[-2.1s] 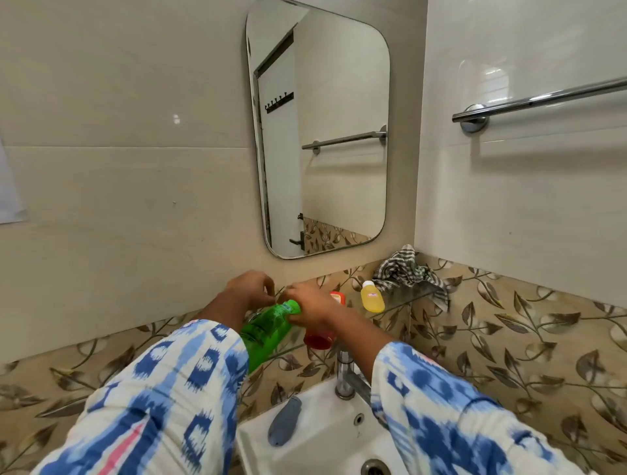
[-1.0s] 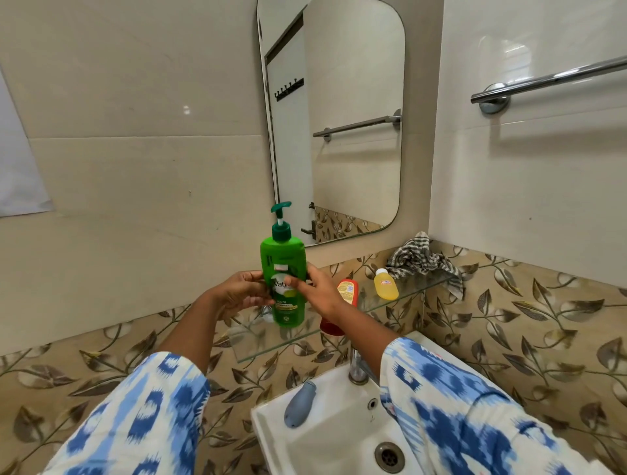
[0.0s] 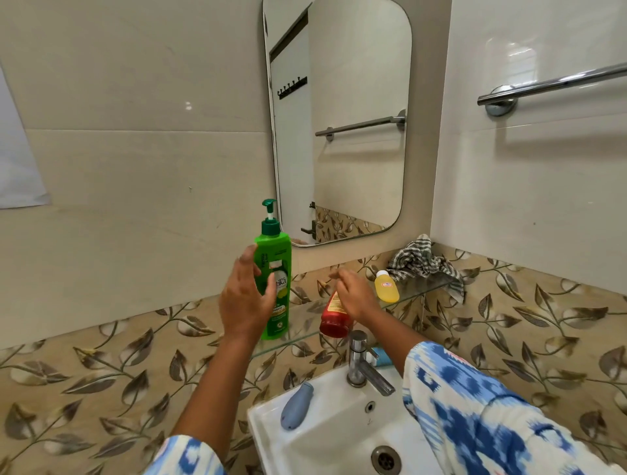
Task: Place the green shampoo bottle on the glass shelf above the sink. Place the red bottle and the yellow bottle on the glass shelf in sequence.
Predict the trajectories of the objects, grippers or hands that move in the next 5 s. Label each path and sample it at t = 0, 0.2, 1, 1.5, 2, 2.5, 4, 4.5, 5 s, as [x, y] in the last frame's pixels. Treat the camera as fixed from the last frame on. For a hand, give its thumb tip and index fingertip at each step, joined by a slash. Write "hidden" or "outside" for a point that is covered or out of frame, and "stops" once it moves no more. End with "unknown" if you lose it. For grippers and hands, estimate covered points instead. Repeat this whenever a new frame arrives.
red bottle: [337, 312] [337, 312] [338, 309] [329, 289] [331, 271] stops
small yellow bottle: [386, 287] [386, 287] [386, 287] [386, 287] [386, 287] [386, 287] [382, 287] [379, 278] [373, 276]
left hand: [273, 279]/[256, 249] [285, 288]/[249, 256] [277, 292]/[251, 272] [263, 285]/[247, 277] [261, 290]/[240, 283] [305, 297]/[298, 285] [370, 327]/[365, 313] [381, 326]/[374, 308] [377, 329]/[370, 306]
right hand: [338, 279]/[330, 276] [316, 296]/[316, 279] [351, 330]/[333, 294] [329, 296]/[331, 281] [332, 262]/[333, 255] [335, 268]/[333, 263] [402, 305]/[374, 292] [380, 275]/[376, 264] [372, 264]/[366, 254]

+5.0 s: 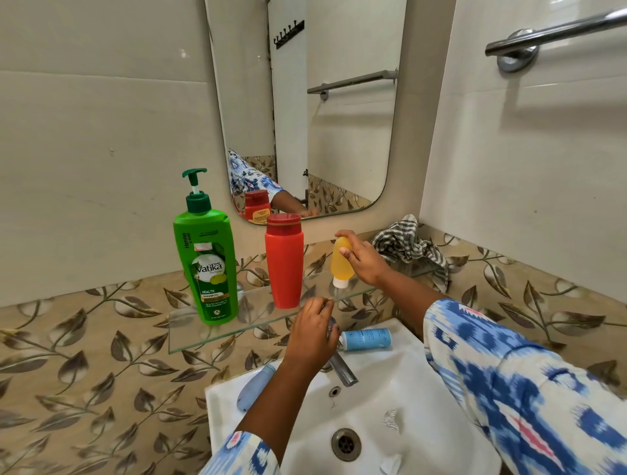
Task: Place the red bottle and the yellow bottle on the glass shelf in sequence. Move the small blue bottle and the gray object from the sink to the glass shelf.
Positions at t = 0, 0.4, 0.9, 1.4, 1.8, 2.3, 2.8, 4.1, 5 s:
gray-blue oval bottle: [255, 389] [255, 389] [255, 389] [255, 389] [255, 389] [249, 393] [252, 403] [265, 373] [265, 373]
left hand: [338, 321]/[333, 295] [339, 323]/[333, 294] [337, 324]/[333, 296] [329, 332]/[330, 307] [268, 418]/[270, 381] [231, 417]/[228, 386] [228, 427]/[228, 398] [296, 406]/[304, 380] [342, 390]/[345, 362]
right hand: [341, 248]/[337, 235] [337, 252]/[341, 223] [340, 261]/[345, 232] [358, 273]/[366, 255] [306, 365]/[298, 353] [268, 388]/[255, 366] [269, 399]/[254, 374] [355, 456]/[342, 437] [372, 353]/[367, 325]

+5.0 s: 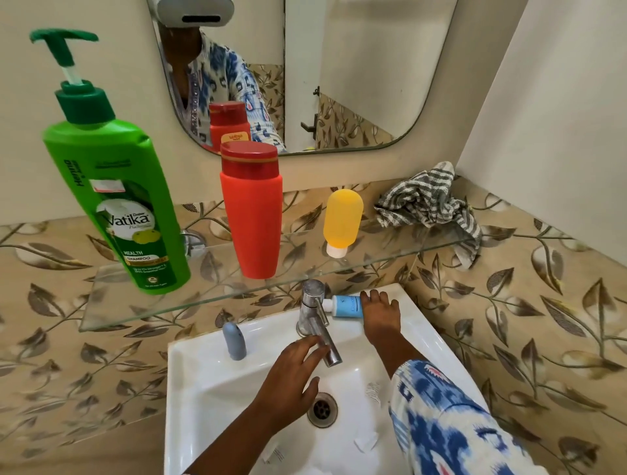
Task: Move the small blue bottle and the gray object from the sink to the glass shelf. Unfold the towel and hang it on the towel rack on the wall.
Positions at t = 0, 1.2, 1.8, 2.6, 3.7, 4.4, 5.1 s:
small blue pump bottle: [346, 307] [360, 296] [376, 296] stops
checkered towel: [429, 204] [429, 204] [417, 199] [578, 207] outside hidden outside
left hand: [321, 374]/[330, 341] [331, 370]/[343, 342] [346, 380]/[357, 351] [566, 241]/[586, 213] outside outside outside
right hand: [364, 324]/[364, 291] [351, 324]/[371, 299] [438, 213]/[451, 199] outside outside unknown

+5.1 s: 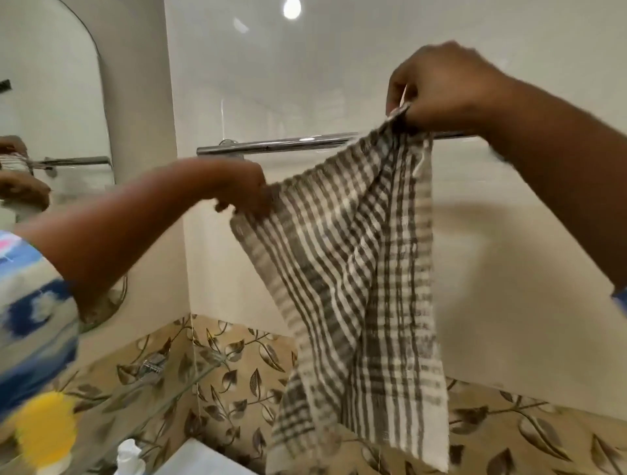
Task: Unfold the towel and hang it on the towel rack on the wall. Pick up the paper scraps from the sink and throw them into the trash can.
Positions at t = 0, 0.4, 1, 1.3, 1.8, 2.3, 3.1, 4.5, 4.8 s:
checkered towel: [353, 289] [349, 262] [344, 228] [348, 234] [341, 220] [349, 217] hidden hidden hidden

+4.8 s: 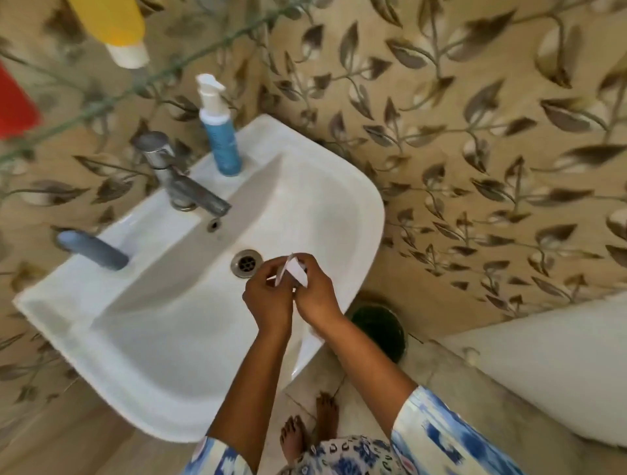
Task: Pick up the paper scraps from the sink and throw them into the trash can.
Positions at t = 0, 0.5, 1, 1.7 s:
white paper scraps: [293, 271] [420, 302] [407, 327] [386, 334]
left hand: [286, 273]/[288, 257] [418, 299]/[429, 285] [403, 323]/[408, 317] [381, 333]/[387, 326]
right hand: [290, 280]/[287, 258] [408, 314]/[415, 284] [401, 326]/[409, 313] [381, 343]/[390, 326]

